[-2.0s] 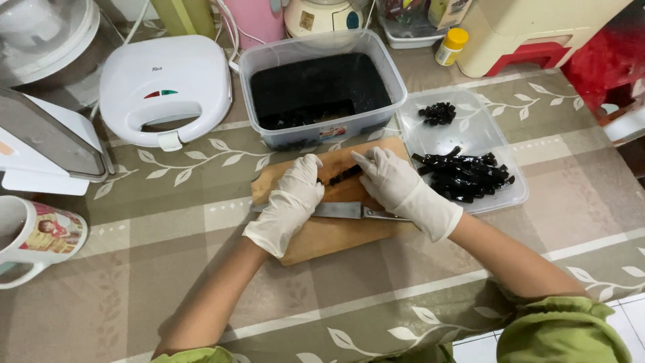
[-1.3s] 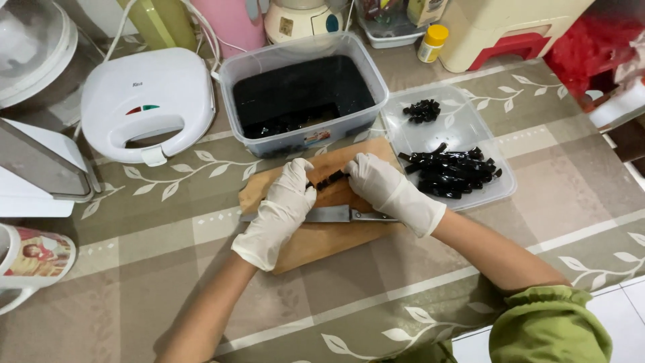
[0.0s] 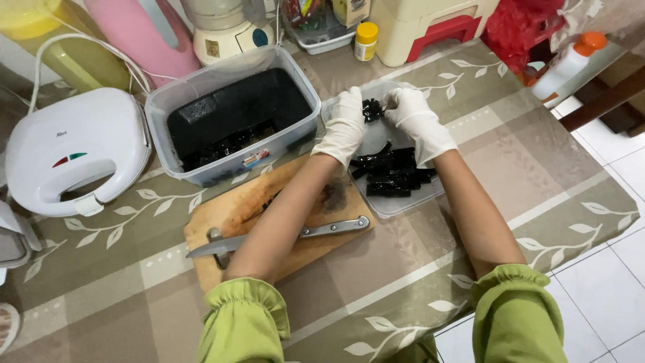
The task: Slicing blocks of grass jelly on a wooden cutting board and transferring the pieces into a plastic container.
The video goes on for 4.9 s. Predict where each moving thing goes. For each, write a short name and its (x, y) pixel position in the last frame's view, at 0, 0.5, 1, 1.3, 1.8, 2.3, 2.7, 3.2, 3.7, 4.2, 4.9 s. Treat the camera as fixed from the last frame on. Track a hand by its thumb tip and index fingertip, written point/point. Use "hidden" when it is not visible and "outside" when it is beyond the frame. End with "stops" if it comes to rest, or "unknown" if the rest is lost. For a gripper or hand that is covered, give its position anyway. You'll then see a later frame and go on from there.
left hand: (362, 117)/(354, 100) (317, 163)/(316, 160) (273, 220)/(264, 204) (268, 217)/(264, 205) (265, 213)/(264, 204) (309, 190)/(312, 179) (365, 127)/(365, 119) (377, 106)/(377, 101) (341, 143)/(340, 133) (274, 215)/(264, 201) (273, 210)/(273, 203)
right hand: (385, 113)/(384, 107) (356, 125)/(351, 114) (288, 201)/(278, 187) (292, 203)/(289, 190) (298, 197)/(303, 185) (381, 116)/(388, 113) (383, 109)/(388, 103) (384, 105)/(387, 102) (346, 125)/(345, 118) (281, 213)/(271, 196) (286, 209)/(283, 201)

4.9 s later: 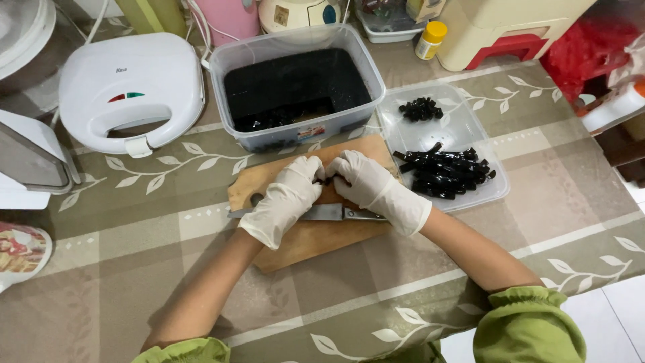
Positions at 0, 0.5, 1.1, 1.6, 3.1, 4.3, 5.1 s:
bunch of small black grass jelly cubes: (326, 179) (426, 107) (429, 103) (430, 107) (428, 107) hidden hidden
left hand: (318, 182)/(320, 176) (340, 177)/(343, 170) (422, 113)/(421, 108) (430, 108)/(432, 104) (399, 144)/(408, 133) (438, 157)/(438, 148) (440, 154)/(439, 149)
right hand: (333, 184)/(332, 175) (428, 116)/(429, 111) (433, 111)/(438, 108) (438, 109)/(437, 106) (463, 152)/(460, 139) (453, 159)/(448, 147) (451, 154)/(452, 144)

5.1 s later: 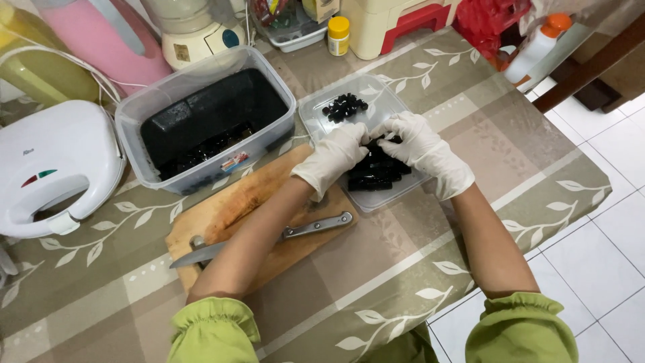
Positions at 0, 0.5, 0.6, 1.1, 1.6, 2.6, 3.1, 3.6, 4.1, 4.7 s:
kitchen knife with metal handle: (285, 234) (285, 234) (285, 234) (285, 234) (285, 234) (285, 234) (266, 233) (286, 195) (305, 193) (310, 206)
black grass jelly strip: (372, 141) (347, 156) (328, 164) (246, 188) (250, 202) (248, 206) (243, 208) (246, 203) (262, 190) (262, 189)
left hand: (367, 148)/(365, 143) (350, 158)/(340, 147) (332, 171)/(321, 159) (252, 200)/(246, 194) (242, 218)/(234, 210) (236, 218)/(223, 215) (232, 209)/(220, 205) (237, 199)/(222, 193) (261, 199)/(250, 193) (265, 194)/(256, 190)
right hand: (375, 146)/(373, 136) (345, 159)/(337, 144) (325, 170)/(316, 156) (250, 187)/(248, 172) (261, 194)/(255, 182) (270, 197)/(264, 192) (290, 241)/(269, 222) (300, 226)/(310, 220) (330, 218)/(317, 195) (331, 226)/(313, 205)

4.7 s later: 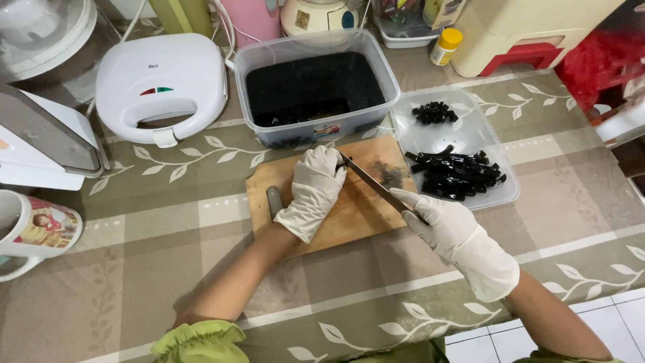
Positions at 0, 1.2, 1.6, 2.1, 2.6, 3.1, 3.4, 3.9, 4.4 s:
kitchen knife with metal handle: (385, 194) (381, 195) (379, 202) (376, 202) (377, 202) (372, 210) (368, 206) (371, 206) (366, 212)
black grass jelly strip: (343, 164) (340, 166) (341, 168) (340, 168) (335, 172) stops
left hand: (343, 170)/(337, 164) (337, 173)/(329, 168) (339, 174)/(331, 168) (339, 174)/(331, 169) (331, 180)/(323, 173) (333, 180)/(324, 173) (332, 180)/(323, 173) (323, 183)/(316, 177) (326, 183)/(318, 177)
right hand: (405, 216)/(394, 192) (404, 219)/(393, 196) (394, 222)/(384, 199) (388, 220)/(379, 195) (395, 226)/(385, 201) (391, 233)/(380, 206) (385, 229)/(374, 204) (392, 231)/(382, 205) (386, 235)/(374, 210)

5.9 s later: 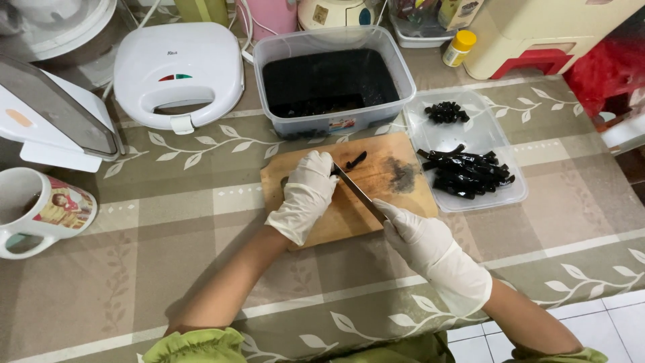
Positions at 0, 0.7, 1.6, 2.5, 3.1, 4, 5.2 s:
kitchen knife with metal handle: (373, 208) (370, 208) (331, 198) (338, 204) stops
black grass jelly strip: (346, 168) (345, 168) (347, 167) (347, 167) (349, 165) (374, 159) (374, 159)
left hand: (337, 176)/(327, 170) (337, 170)/(330, 167) (338, 177)/(332, 165) (333, 175)/(330, 160) (335, 175)/(332, 157) (377, 176)/(380, 154) (472, 88)/(457, 94)
right hand: (391, 228)/(382, 205) (384, 224)/(374, 200) (372, 204)/(347, 195) (363, 167)/(355, 152) (367, 165)/(361, 156) (465, 122)/(466, 113) (453, 117)/(457, 108)

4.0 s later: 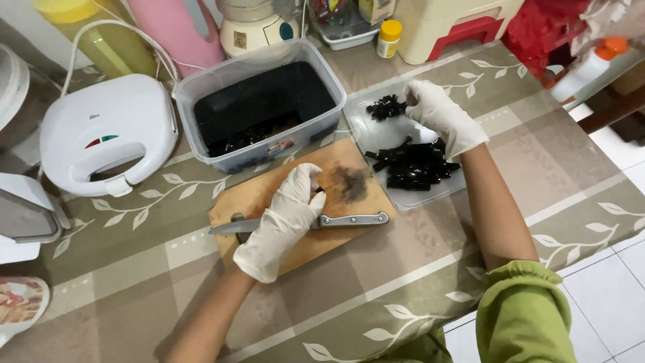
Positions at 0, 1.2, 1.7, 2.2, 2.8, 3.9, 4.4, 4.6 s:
black grass jelly strip: (317, 189) (317, 189) (317, 189) (317, 189) (296, 188) (300, 187) (301, 185) (311, 185)
left hand: (321, 194)/(319, 171) (406, 78)/(397, 85) (395, 110)/(399, 98) (307, 177)/(303, 167) (297, 197)/(291, 185) (300, 191)/(285, 183) (298, 187)/(290, 187) (313, 186)/(305, 183)
right hand: (408, 113)/(407, 104) (399, 108)/(401, 99) (405, 104)/(402, 93) (336, 156)/(323, 142) (311, 186)/(306, 177) (315, 188)/(319, 176) (330, 158)/(334, 149) (369, 117)/(373, 118)

